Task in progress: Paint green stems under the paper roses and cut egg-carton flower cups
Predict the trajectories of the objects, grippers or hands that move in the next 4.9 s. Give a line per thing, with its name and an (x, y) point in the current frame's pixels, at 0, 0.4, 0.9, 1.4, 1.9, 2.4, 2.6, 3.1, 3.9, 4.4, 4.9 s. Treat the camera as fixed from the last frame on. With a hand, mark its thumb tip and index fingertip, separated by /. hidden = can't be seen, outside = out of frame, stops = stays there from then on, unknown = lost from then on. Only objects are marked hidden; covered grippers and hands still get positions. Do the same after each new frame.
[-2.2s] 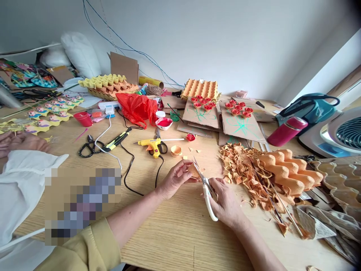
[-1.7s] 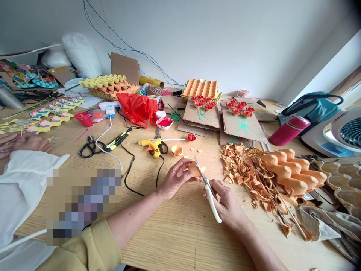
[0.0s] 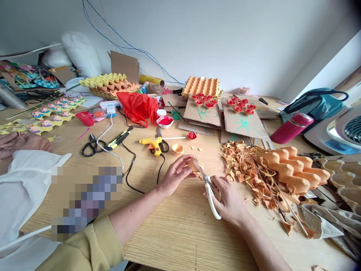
white-handled scissors: (208, 184) (207, 182) (207, 184) (206, 183) (206, 183) (207, 185) (207, 185) (206, 182) (208, 184) (214, 178) (212, 179)
right hand: (206, 189)/(211, 194) (207, 190)/(213, 193) (207, 189)/(216, 198) (205, 190)/(213, 194) (207, 192)/(212, 191) (207, 191)/(217, 198) (206, 189)/(216, 197) (207, 190)/(213, 191) (208, 189)/(217, 196) (212, 183)/(218, 191) (209, 185)/(216, 193)

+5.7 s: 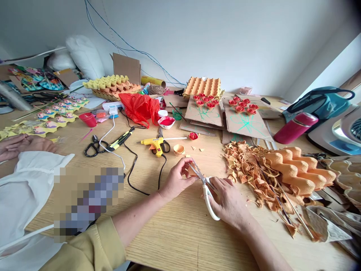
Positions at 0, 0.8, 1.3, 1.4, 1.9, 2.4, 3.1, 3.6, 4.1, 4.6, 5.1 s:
left hand: (201, 178)/(194, 163) (195, 169)/(196, 160) (196, 173)/(196, 163) (196, 173)/(196, 163) (195, 170)/(194, 158) (195, 171)/(194, 159) (197, 174)/(194, 163) (194, 170)/(194, 160) (198, 176)/(197, 163) (197, 174)/(196, 161) (196, 172)/(196, 162)

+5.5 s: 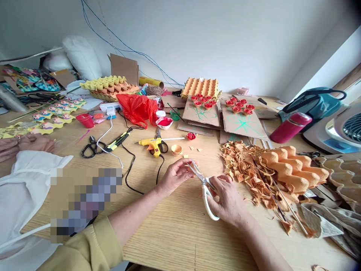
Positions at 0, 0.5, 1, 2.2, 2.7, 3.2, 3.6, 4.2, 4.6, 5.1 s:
white-handled scissors: (205, 185) (206, 184) (210, 178) (223, 187) (199, 178) (205, 168) (215, 165) (218, 160) (214, 163) (211, 165)
orange egg-carton cup: (193, 168) (192, 167) (192, 167) (180, 155) (177, 153) (181, 155) (189, 161) (196, 175) (195, 178) (195, 180)
left hand: (195, 174)/(194, 163) (194, 173)/(192, 161) (188, 165)/(195, 160) (176, 153)/(177, 148) (175, 154)/(174, 147) (180, 157)/(180, 148) (191, 167)/(189, 155) (193, 171)/(196, 175) (193, 171)/(199, 175) (194, 172)/(191, 178)
right hand: (206, 192)/(213, 196) (206, 189)/(214, 197) (209, 184)/(216, 191) (220, 191)/(228, 197) (199, 179)/(206, 182) (203, 171)/(212, 174) (210, 167)/(216, 171) (211, 171)/(208, 163) (202, 178)/(203, 166) (199, 179)/(200, 169)

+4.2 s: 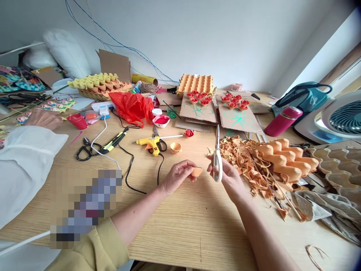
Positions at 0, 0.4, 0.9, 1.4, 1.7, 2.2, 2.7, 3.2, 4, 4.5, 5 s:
white-handled scissors: (217, 156) (213, 159) (210, 160) (214, 159) (214, 159) (218, 158) (211, 161) stops
orange egg-carton cup: (197, 172) (196, 174) (196, 177) (196, 171) (194, 170) (194, 168) (193, 168) (197, 172) (196, 170) (191, 166) (190, 169)
left hand: (194, 167)/(197, 171) (193, 167)/(200, 171) (195, 168)/(192, 174) (197, 172)/(199, 169) (198, 175)/(201, 161) (197, 172)/(199, 162) (192, 164)/(199, 164) (198, 169)/(198, 168) (197, 168)/(196, 166) (188, 161)/(198, 161) (186, 161)/(197, 163)
right hand: (211, 166)/(207, 159) (203, 174)/(204, 162) (200, 175)/(200, 165) (203, 172)/(204, 163) (200, 172)/(205, 163) (205, 167)/(209, 163) (198, 174)/(202, 164) (198, 172)/(203, 164) (200, 170)/(204, 164) (204, 168)/(205, 166) (205, 169)/(205, 166)

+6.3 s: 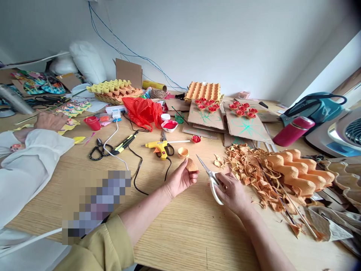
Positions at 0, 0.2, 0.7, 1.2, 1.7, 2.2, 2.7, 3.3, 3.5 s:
white-handled scissors: (211, 178) (211, 179) (209, 180) (208, 182) (209, 182) (209, 183) (210, 184) (222, 173) (222, 172)
orange egg-carton cup: (192, 166) (192, 166) (194, 169) (195, 169) (194, 170) (195, 170) (194, 170) (201, 170) (200, 170)
left hand: (188, 157)/(194, 166) (189, 157)/(194, 166) (192, 163)/(197, 169) (192, 163)/(196, 169) (192, 165)/(195, 169) (193, 165)/(194, 169) (192, 165)/(193, 166) (198, 172)/(203, 162) (201, 176)/(203, 164)
right hand: (212, 182)/(220, 189) (210, 183)/(217, 189) (208, 187)/(212, 186) (208, 189)/(214, 191) (208, 189)/(214, 189) (208, 190)/(214, 193) (208, 188)/(217, 195) (217, 178)/(219, 183) (218, 176)/(220, 181)

